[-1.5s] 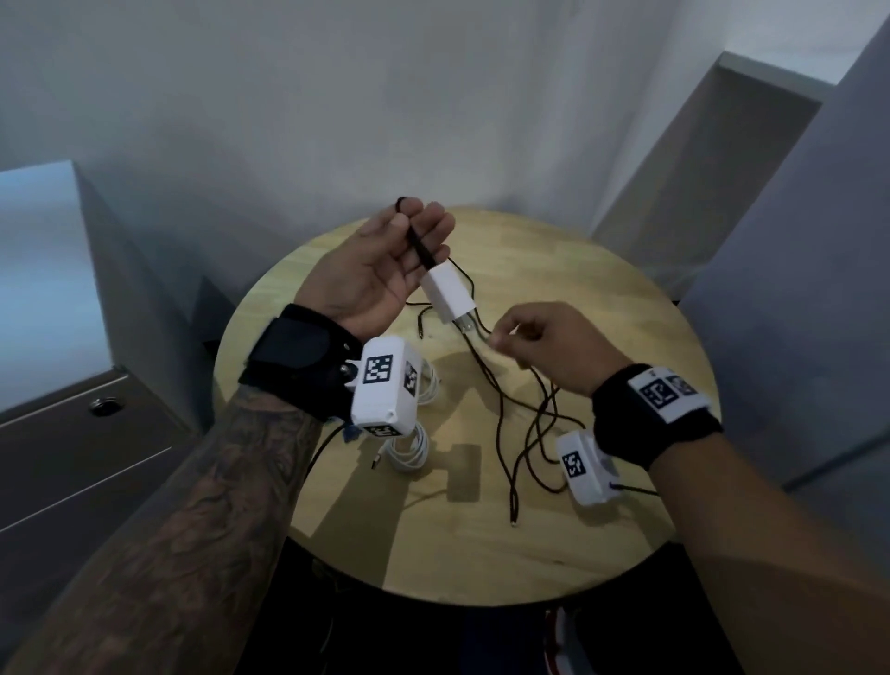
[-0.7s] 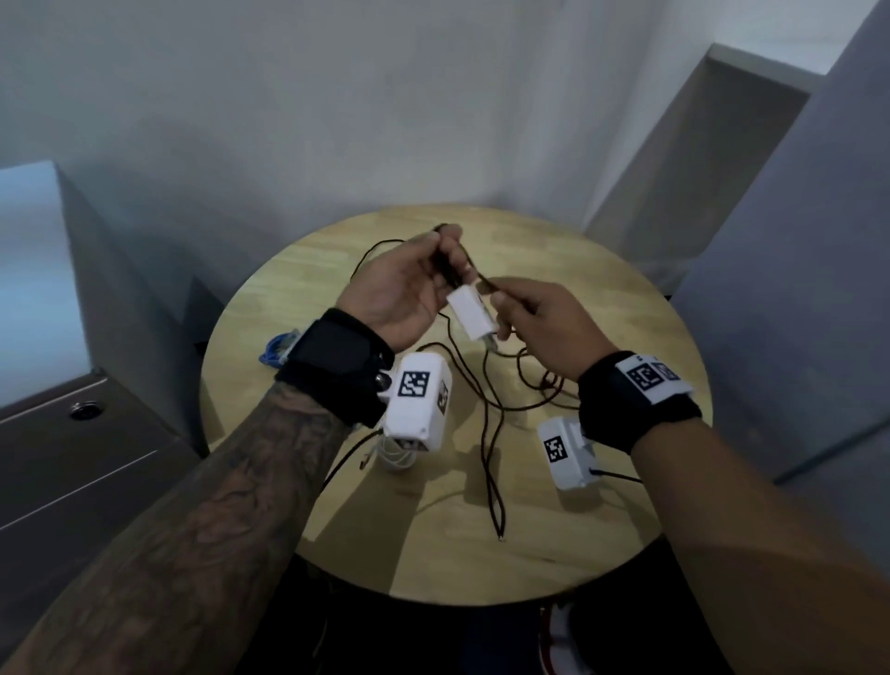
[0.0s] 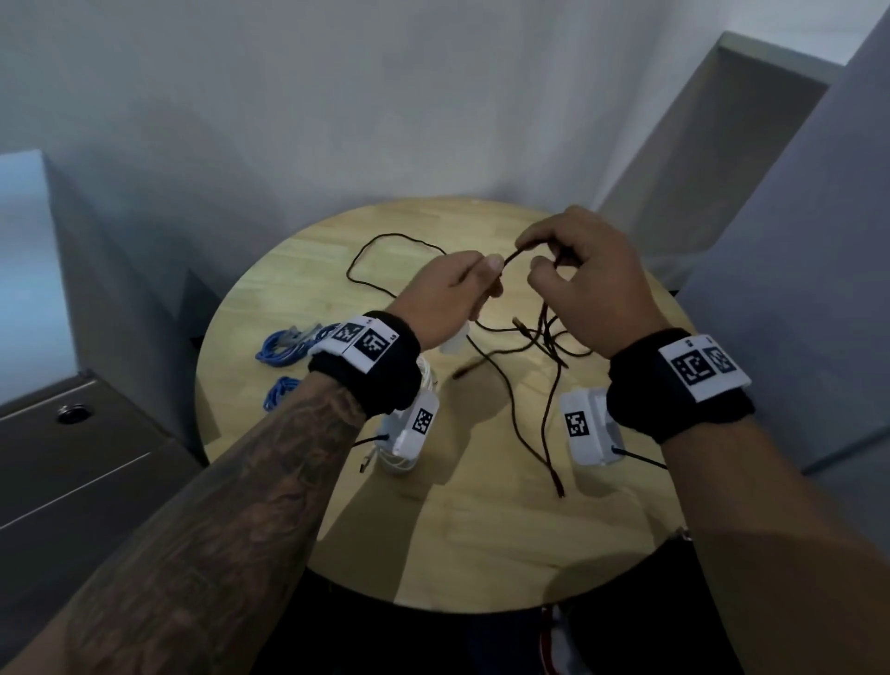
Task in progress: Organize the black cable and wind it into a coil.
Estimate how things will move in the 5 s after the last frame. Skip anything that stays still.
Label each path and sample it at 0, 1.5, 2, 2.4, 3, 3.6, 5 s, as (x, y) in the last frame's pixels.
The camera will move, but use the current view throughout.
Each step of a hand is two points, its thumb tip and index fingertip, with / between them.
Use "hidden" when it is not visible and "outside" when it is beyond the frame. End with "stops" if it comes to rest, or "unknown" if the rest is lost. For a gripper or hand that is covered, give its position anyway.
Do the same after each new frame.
black cable with white charger: (506, 262) (396, 241) (429, 260) (437, 269) (403, 259) (388, 241) (475, 298)
left hand: (492, 255)/(489, 297) (356, 185)/(370, 214) (400, 197)/(408, 231) (418, 216)/(417, 243) (390, 220)/(407, 221) (360, 214)/(369, 200) (462, 264)/(469, 297)
right hand: (539, 260)/(519, 245) (540, 318)/(528, 311) (472, 276)/(458, 270) (504, 243)/(506, 283) (458, 312)/(458, 330) (467, 316)/(453, 321) (490, 297)/(469, 281)

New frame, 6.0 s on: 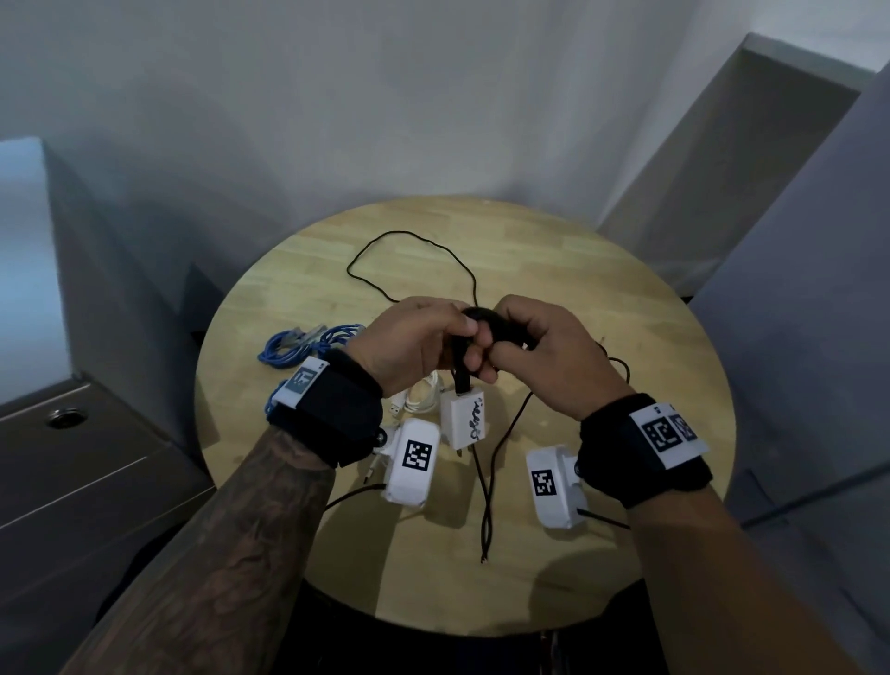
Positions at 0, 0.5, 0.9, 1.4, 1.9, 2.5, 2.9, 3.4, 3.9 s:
black cable with white charger: (474, 331) (464, 328) (474, 352) (465, 349) (470, 353) (487, 336) (473, 327) (466, 329) (482, 351)
left hand: (470, 329)/(483, 343) (454, 302)/(460, 297) (472, 332)/(475, 322) (464, 328)/(457, 320) (473, 330)/(461, 328) (475, 323)/(473, 316) (455, 305)/(457, 307) (452, 307)/(450, 304) (484, 324)/(479, 328)
right hand: (492, 353)/(492, 351) (503, 322)/(486, 322) (503, 312)/(499, 302) (468, 356)/(474, 297) (472, 361)/(475, 301) (484, 319)/(501, 324) (505, 308)/(485, 301) (493, 321)/(487, 313) (489, 311)/(477, 315)

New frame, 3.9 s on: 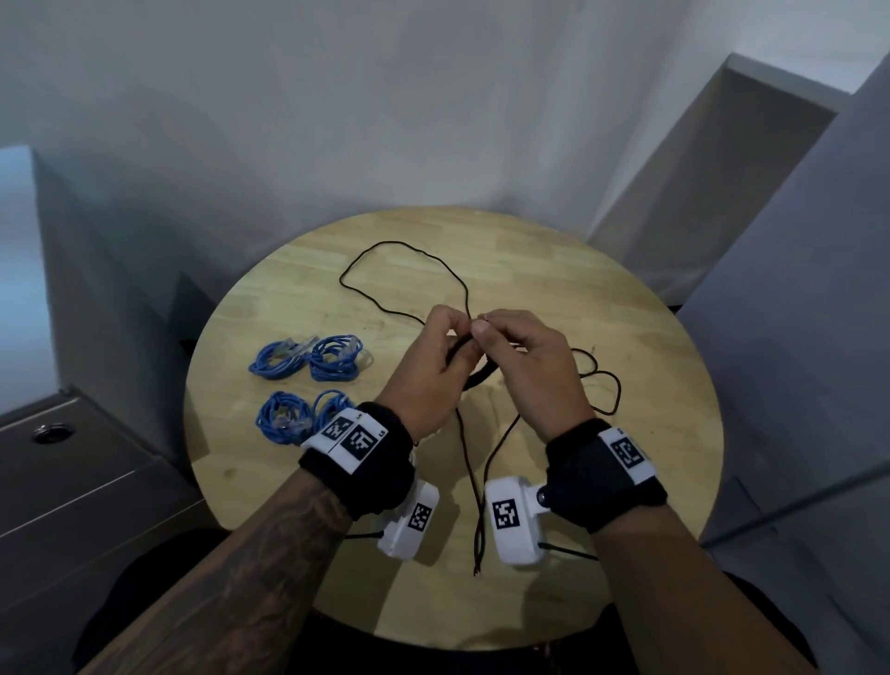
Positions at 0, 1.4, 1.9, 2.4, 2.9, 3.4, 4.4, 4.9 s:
black cable with white charger: (474, 365) (462, 346) (463, 342) (338, 256) (313, 312) stops
long black USB cable: (467, 457) (467, 457) (467, 457) (467, 457) (452, 393) hidden (458, 466) (456, 440)
left hand: (476, 336)/(471, 341) (458, 324)/(465, 323) (448, 319)/(464, 316) (324, 240)/(328, 241) (302, 303)/(290, 314) (479, 289)/(474, 310) (468, 315)/(484, 310) (422, 295)/(439, 289)
right hand: (481, 324)/(470, 328) (457, 331)/(474, 349) (486, 312)/(481, 306) (524, 359)/(521, 329) (549, 375)/(555, 379) (550, 332)/(549, 322) (498, 343)/(489, 340) (476, 351)/(472, 371)

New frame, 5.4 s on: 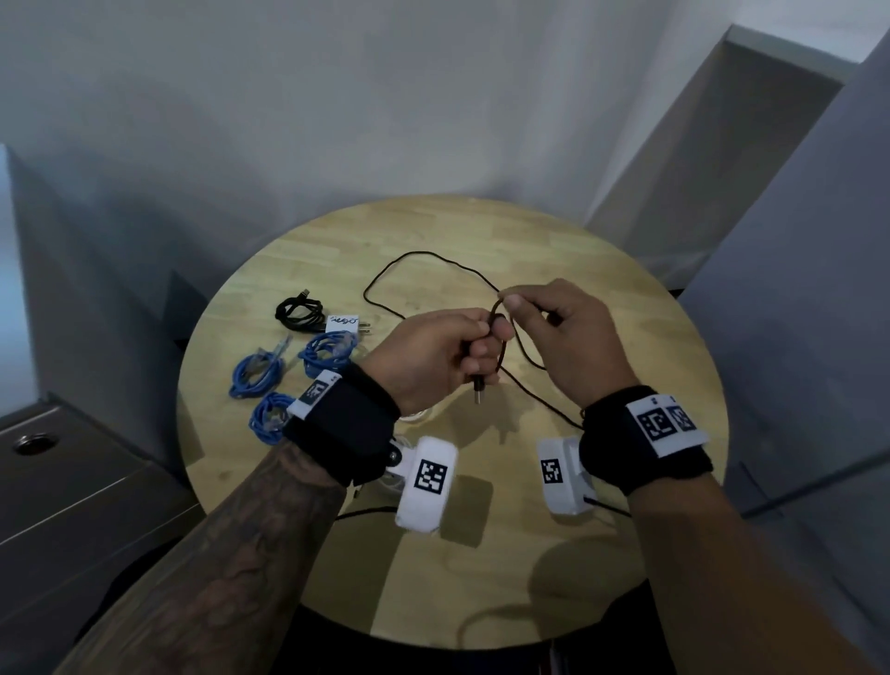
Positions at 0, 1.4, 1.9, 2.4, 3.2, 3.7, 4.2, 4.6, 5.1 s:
long black USB cable: (501, 348) (460, 312) (484, 322) (488, 268) (430, 277) (507, 292) (451, 170) (562, 380) hidden
left hand: (483, 327)/(508, 334) (434, 279)/(451, 271) (483, 309)/(498, 335) (450, 285)/(449, 308) (408, 249)/(426, 248) (482, 274)/(500, 296) (393, 150)/(411, 132) (466, 226)/(484, 242) (478, 227)/(522, 231)
right hand: (511, 297)/(501, 294) (478, 368)/(465, 357) (513, 316)/(509, 286) (578, 252)/(585, 265) (479, 330)/(468, 329) (545, 266)/(541, 273) (569, 244)/(561, 254) (566, 306)/(553, 309) (527, 325)/(500, 345)

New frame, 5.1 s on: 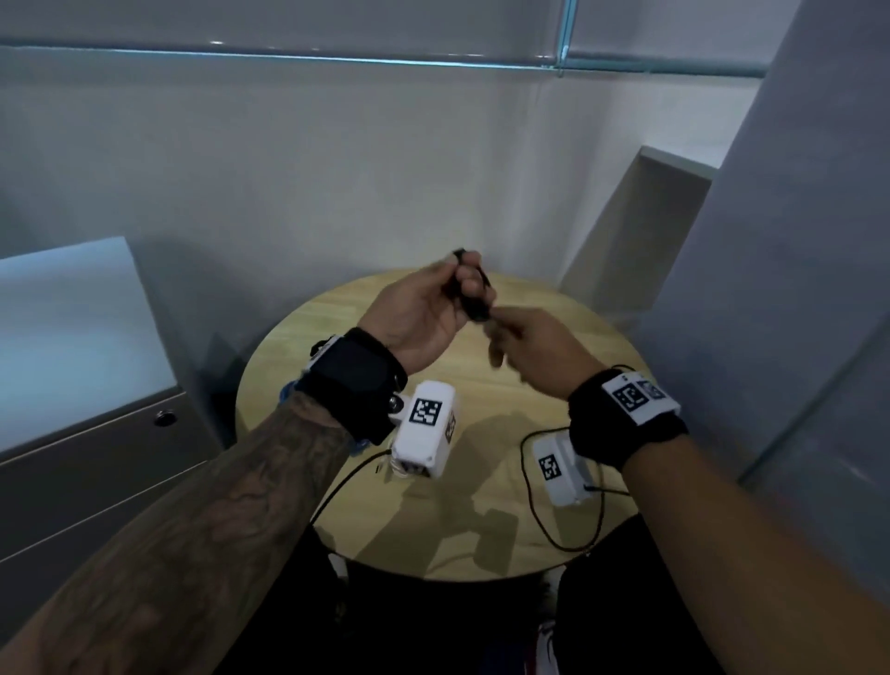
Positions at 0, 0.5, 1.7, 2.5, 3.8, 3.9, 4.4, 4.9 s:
long black USB cable: (470, 290) (475, 338) (440, 301) (468, 308) (435, 330) (455, 359) (463, 349) (457, 349)
left hand: (456, 261)/(478, 260) (473, 312)/(492, 335) (421, 270)/(444, 275) (452, 279)/(479, 286) (435, 317)/(444, 336) (453, 329)/(461, 360) (450, 311)/(465, 333) (443, 324)/(452, 327)
right hand: (490, 320)/(474, 334) (501, 285)/(499, 289) (471, 353)/(467, 374) (493, 307)/(481, 332) (474, 362)/(490, 384) (484, 339)/(492, 357) (479, 331)/(466, 351) (465, 333)/(461, 343)

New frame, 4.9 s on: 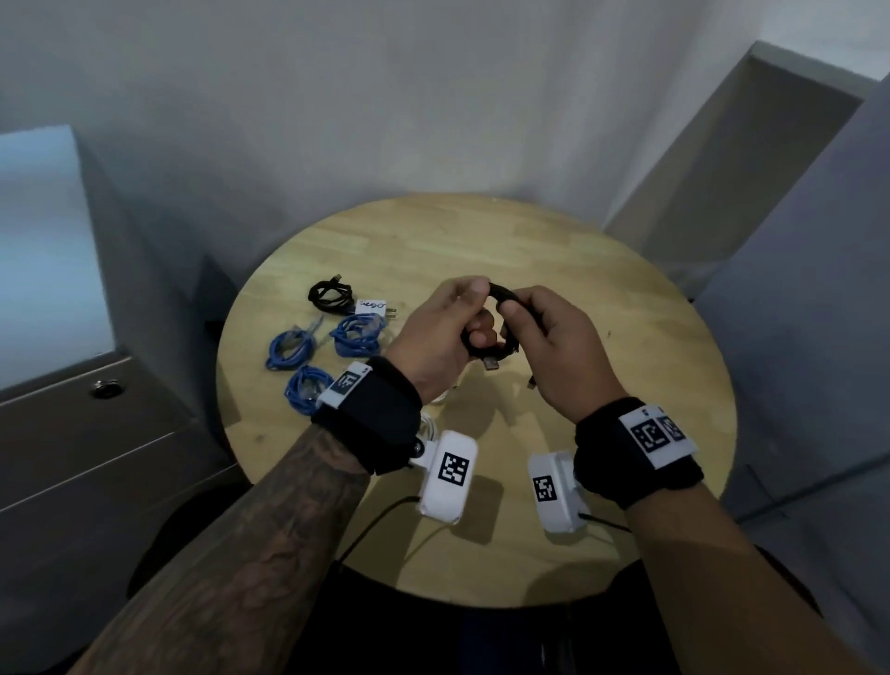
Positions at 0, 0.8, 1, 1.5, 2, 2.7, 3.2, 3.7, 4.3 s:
long black USB cable: (495, 324) (495, 342) (492, 338) (491, 338) (501, 333) (512, 357) (528, 387) (503, 343) (498, 339)
left hand: (479, 287)/(490, 292) (483, 301)/(498, 311) (478, 299)/(494, 305) (474, 299)/(491, 305) (486, 304)/(493, 302) (514, 330)/(518, 343) (524, 346)/(535, 358) (488, 313)/(499, 325) (483, 310)/(501, 313)
right hand: (509, 304)/(502, 316) (521, 322)/(522, 325) (539, 310)/(545, 313) (512, 316)/(504, 306) (470, 325)/(491, 308) (521, 301)/(518, 296) (582, 264)/(572, 297) (524, 337)/(519, 331) (491, 327)/(497, 302)

